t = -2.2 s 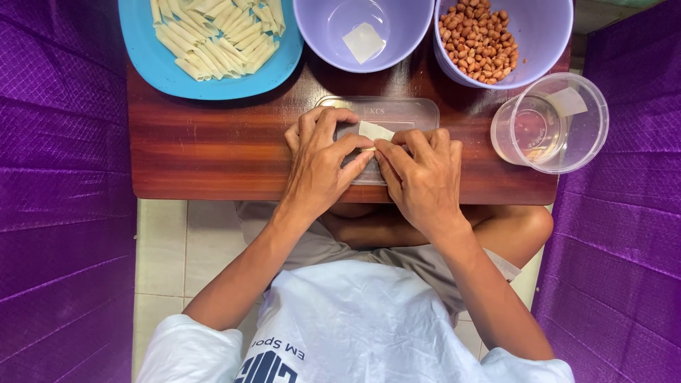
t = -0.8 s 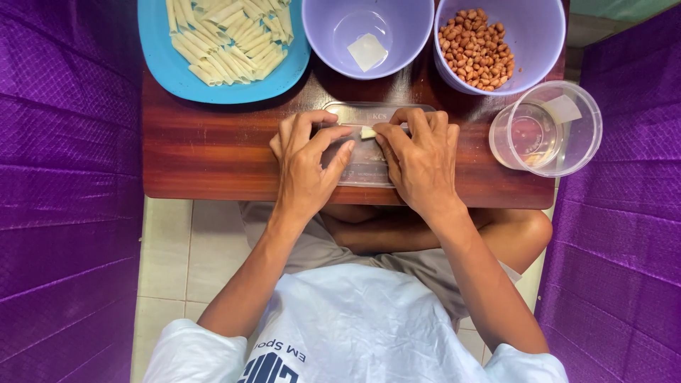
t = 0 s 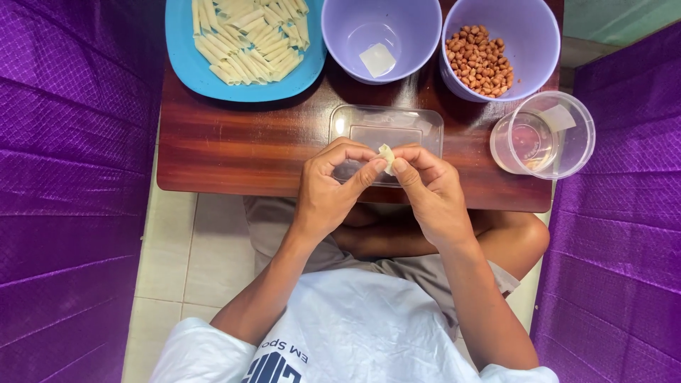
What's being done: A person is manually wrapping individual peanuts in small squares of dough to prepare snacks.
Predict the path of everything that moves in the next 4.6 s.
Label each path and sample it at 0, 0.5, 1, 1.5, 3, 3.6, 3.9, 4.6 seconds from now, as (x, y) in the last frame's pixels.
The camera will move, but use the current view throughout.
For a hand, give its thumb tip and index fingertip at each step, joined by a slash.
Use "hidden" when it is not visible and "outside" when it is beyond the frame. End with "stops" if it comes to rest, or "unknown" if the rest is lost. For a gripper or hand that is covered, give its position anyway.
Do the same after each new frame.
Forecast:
small dough square rolled around peanuts: (386, 159) (382, 174) (338, 160) (274, 137) hidden hidden hidden hidden
left hand: (387, 163)/(383, 156) (385, 175)/(384, 165) (354, 169)/(344, 162) (275, 141)/(274, 130) outside outside outside (388, 56)/(394, 54)
right hand: (393, 158)/(378, 159) (386, 172)/(376, 174) (337, 177)/(338, 164) (279, 157)/(275, 142) outside outside outside (478, 59)/(475, 31)

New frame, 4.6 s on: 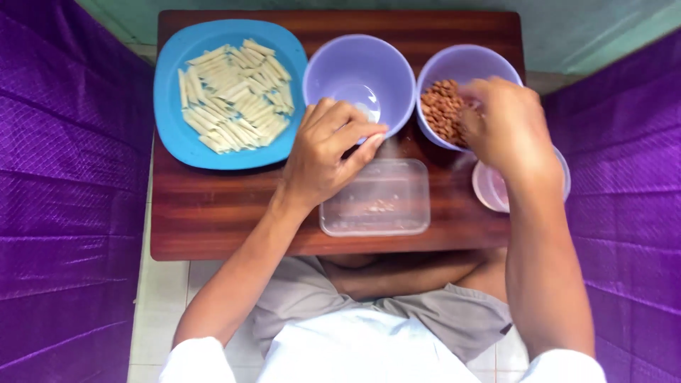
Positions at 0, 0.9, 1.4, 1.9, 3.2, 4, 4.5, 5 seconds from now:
purple bowl of peanuts: (466, 96) (456, 114) (456, 116) (457, 118) (412, 208) (389, 197) stops
left hand: (378, 131)/(383, 128) (460, 110)/(462, 99) unknown
right hand: (458, 114)/(452, 88) (520, 129)/(498, 117) (464, 191)/(465, 208) (466, 202)/(457, 213) (456, 262)/(443, 253) (502, 207)/(500, 208) (503, 212)/(511, 202) (619, 177)/(601, 175)

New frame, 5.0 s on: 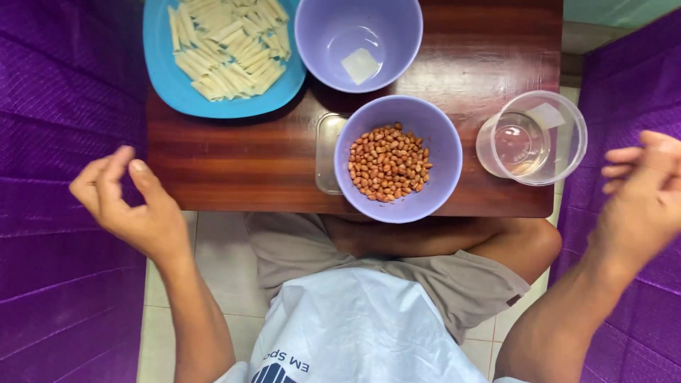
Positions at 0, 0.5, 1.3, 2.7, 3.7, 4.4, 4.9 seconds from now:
left hand: (130, 161)/(129, 150) (157, 150)/(136, 142) (164, 134)/(146, 127) (345, 136)/(324, 97) (386, 195)/(409, 150) (372, 124)/(381, 105) (324, 150)/(336, 111)
right hand: (664, 143)/(642, 141) (552, 150)/(544, 161) (557, 164)/(546, 194) (446, 160)/(460, 153) (462, 157)/(463, 134) (447, 156)/(449, 185) (394, 149)/(382, 141)

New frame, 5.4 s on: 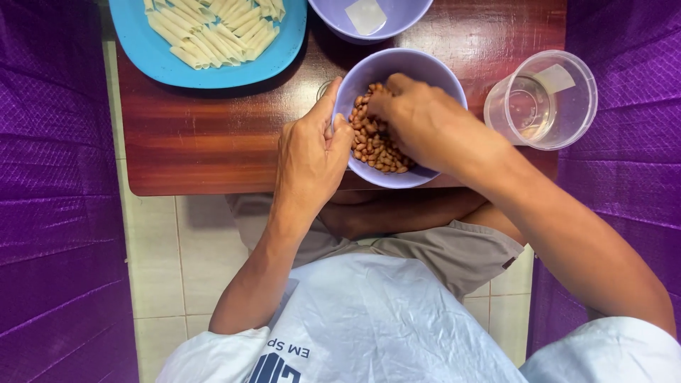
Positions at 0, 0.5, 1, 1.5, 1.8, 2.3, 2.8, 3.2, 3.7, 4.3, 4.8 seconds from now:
left hand: (336, 123)/(341, 80) (336, 121)/(339, 76) (337, 125)/(337, 79) (340, 121)/(340, 76) (339, 123)/(337, 76) (341, 122)/(339, 79) (358, 106)/(350, 67) (397, 148)/(409, 117) (444, 122)/(430, 119) (413, 123)/(415, 119) (406, 136)/(405, 143)
right hand: (395, 125)/(378, 112) (429, 113)/(397, 93) (394, 116)/(381, 110) (409, 120)/(394, 121) (368, 142)/(363, 119) (386, 132)/(371, 123) (478, 113)/(486, 94) (453, 143)/(441, 119) (457, 141)/(440, 124) (455, 140)/(438, 122) (456, 137)/(439, 114)

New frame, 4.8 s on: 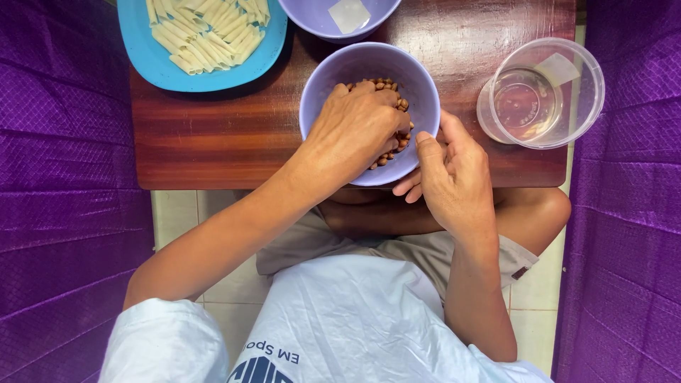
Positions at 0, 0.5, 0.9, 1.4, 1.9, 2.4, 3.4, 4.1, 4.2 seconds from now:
purple bowl of peanuts: (370, 114) (371, 115) (368, 112) (341, 130) (365, 184) (379, 203) (338, 165) (375, 144) (376, 139)
left hand: (388, 134)/(386, 141) (362, 122)/(348, 130) (306, 113)/(324, 88) (277, 121)/(306, 105) (302, 155)/(296, 107) (384, 215)/(382, 183) (375, 174)/(386, 139) (376, 156)/(393, 126) (400, 167)/(413, 135)
right hand: (425, 134)/(413, 110) (423, 134)/(414, 108) (347, 163)/(329, 136) (397, 102)/(394, 77) (440, 197)/(410, 154) (442, 206)/(424, 165) (402, 177)/(387, 135) (440, 162)/(429, 118) (439, 159)/(430, 116)

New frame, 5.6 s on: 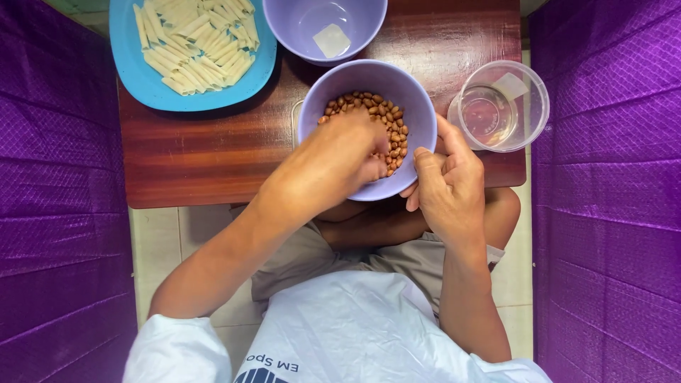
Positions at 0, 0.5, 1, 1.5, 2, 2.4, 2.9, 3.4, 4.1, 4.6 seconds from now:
purple bowl of peanuts: (367, 130) (359, 132) (349, 129) (349, 135) (492, 1) outside (466, 26) (466, 26) (466, 26) hidden
left hand: (382, 171)/(377, 161) (403, 146)/(382, 138) (370, 153)/(355, 157) (353, 133)/(360, 139) (347, 64)/(349, 28) (338, 68)/(345, 50) (340, 73)/(352, 56) (315, 136)/(325, 112) (303, 149)/(313, 111) (308, 155)/(315, 117)
right hand: (422, 150)/(422, 111) (414, 152)/(412, 113) (406, 148)/(404, 108) (404, 152)/(402, 110) (554, 26)/outside (542, 10)/outside (527, 20)/(524, 8) (354, 150)/(347, 129) (359, 156)/(352, 125) (346, 164)/(328, 141)

